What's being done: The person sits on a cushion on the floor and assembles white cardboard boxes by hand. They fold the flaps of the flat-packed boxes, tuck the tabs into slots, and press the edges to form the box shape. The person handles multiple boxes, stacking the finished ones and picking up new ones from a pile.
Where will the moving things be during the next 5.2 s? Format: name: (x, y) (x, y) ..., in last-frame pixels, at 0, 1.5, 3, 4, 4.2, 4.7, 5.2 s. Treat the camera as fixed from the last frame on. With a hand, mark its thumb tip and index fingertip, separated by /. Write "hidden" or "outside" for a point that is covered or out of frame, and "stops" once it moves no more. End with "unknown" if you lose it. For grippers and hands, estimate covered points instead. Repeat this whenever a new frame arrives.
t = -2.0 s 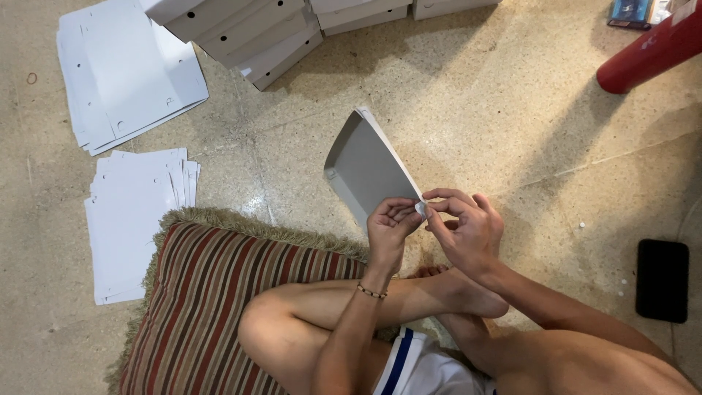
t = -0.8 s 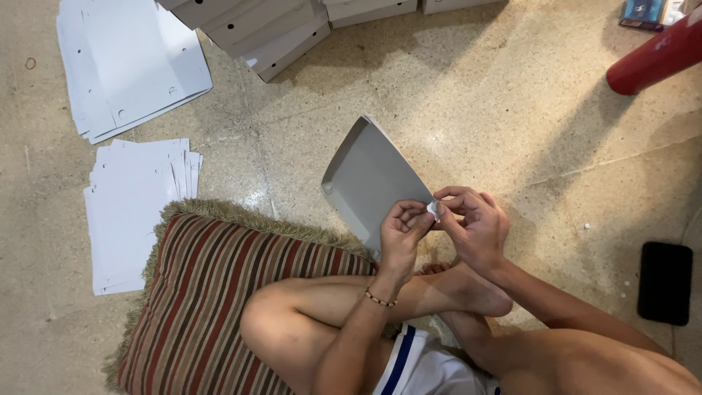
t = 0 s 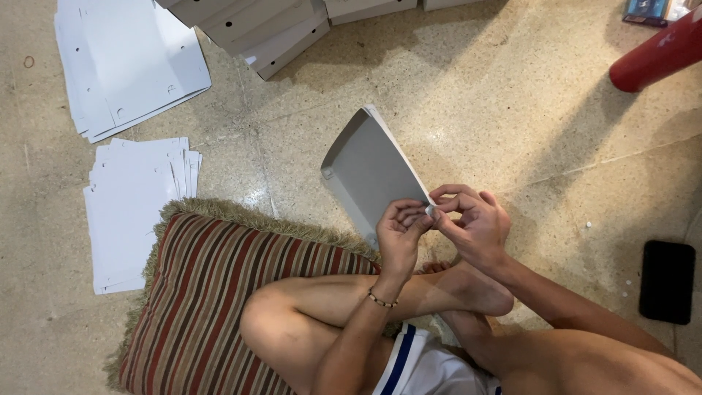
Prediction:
shallow white cardboard lid with grey inside: (373, 173) (380, 167) (386, 159) (394, 153) (388, 158) (389, 155) (385, 152)
left hand: (431, 212)/(420, 201) (415, 212)/(405, 216) (429, 207)/(423, 201) (425, 203)/(410, 217) (423, 204)/(407, 221) (422, 204)/(404, 221) (421, 201)/(407, 216)
right hand: (431, 209)/(436, 211) (425, 218)/(425, 223) (435, 209)/(439, 204) (436, 206)/(436, 204) (435, 208)/(436, 207) (432, 209)/(433, 209) (432, 205)/(432, 200)

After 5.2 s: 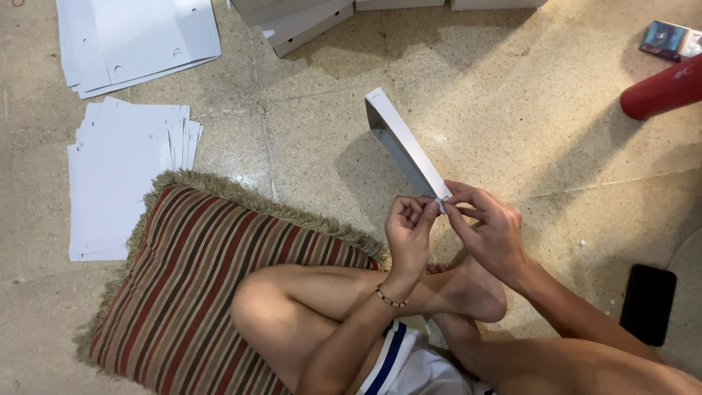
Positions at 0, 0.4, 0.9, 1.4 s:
right hand: (446, 206)/(446, 202) (445, 206)/(445, 206) (445, 208)/(444, 207) (434, 218)/(429, 212)

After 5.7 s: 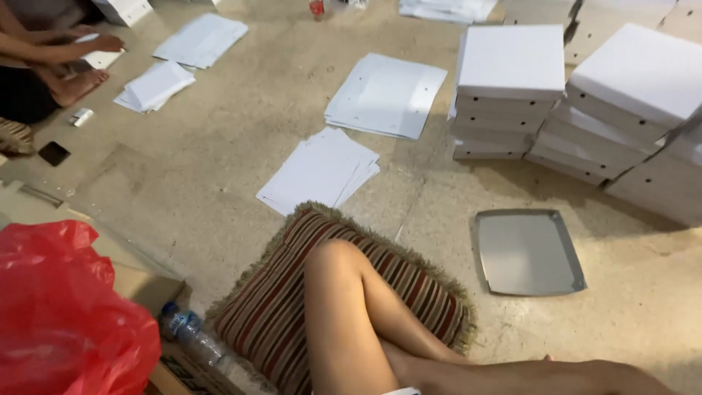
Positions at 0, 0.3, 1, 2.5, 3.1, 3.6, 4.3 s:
shallow white cardboard lid with grey inside: (529, 252) (529, 252) (533, 246) (565, 254) stops
large white cardboard box blank with holes: (388, 95) (388, 95) (388, 95) (388, 95) (388, 95) (390, 99) (470, 137)

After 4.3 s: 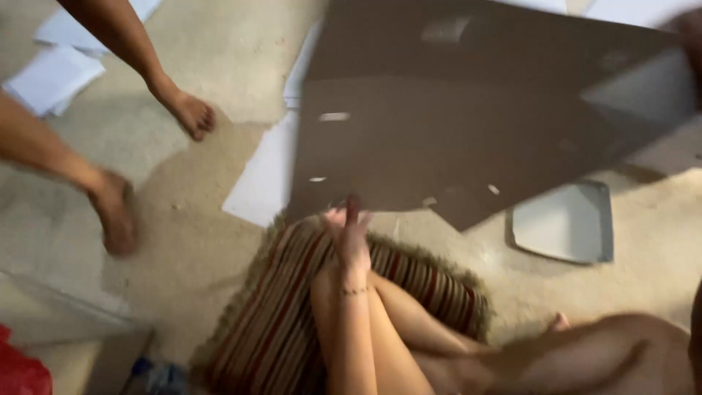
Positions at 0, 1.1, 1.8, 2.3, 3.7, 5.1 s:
large white cardboard box blank with holes: (466, 110) (482, 234) (501, 225) (488, 225) (465, 221) (456, 215)
left hand: (359, 201)/(324, 202) (438, 253)/(420, 248) (535, 318)/(521, 261) (478, 261)/(478, 249) (488, 280)/(488, 263) (474, 263)/(480, 244)
right hand: (417, 157)/(419, 143) (536, 293)/(550, 311) (522, 305)/(544, 249) (526, 295)/(532, 287) (501, 267)/(504, 270) (476, 284)/(479, 255)

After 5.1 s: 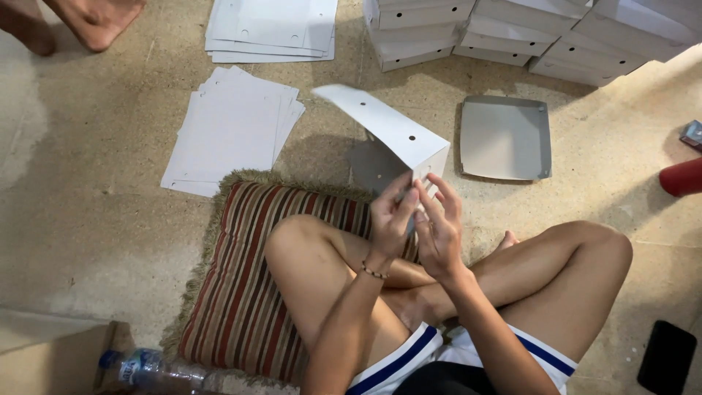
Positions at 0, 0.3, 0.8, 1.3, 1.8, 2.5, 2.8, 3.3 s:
large white cardboard box blank with holes: (393, 145) (395, 149) (416, 148) (402, 161) (400, 159) (384, 153) stops
left hand: (416, 191)/(420, 171) (403, 177)/(400, 171) (422, 247)/(417, 227) (418, 215)/(409, 216) (411, 210)/(407, 212) (423, 200)/(421, 206) stops
right hand: (419, 210)/(419, 182) (413, 231)/(455, 194) (454, 206)/(456, 203) (438, 211)/(440, 211) (447, 204)/(447, 206) (439, 213)/(440, 209) stops

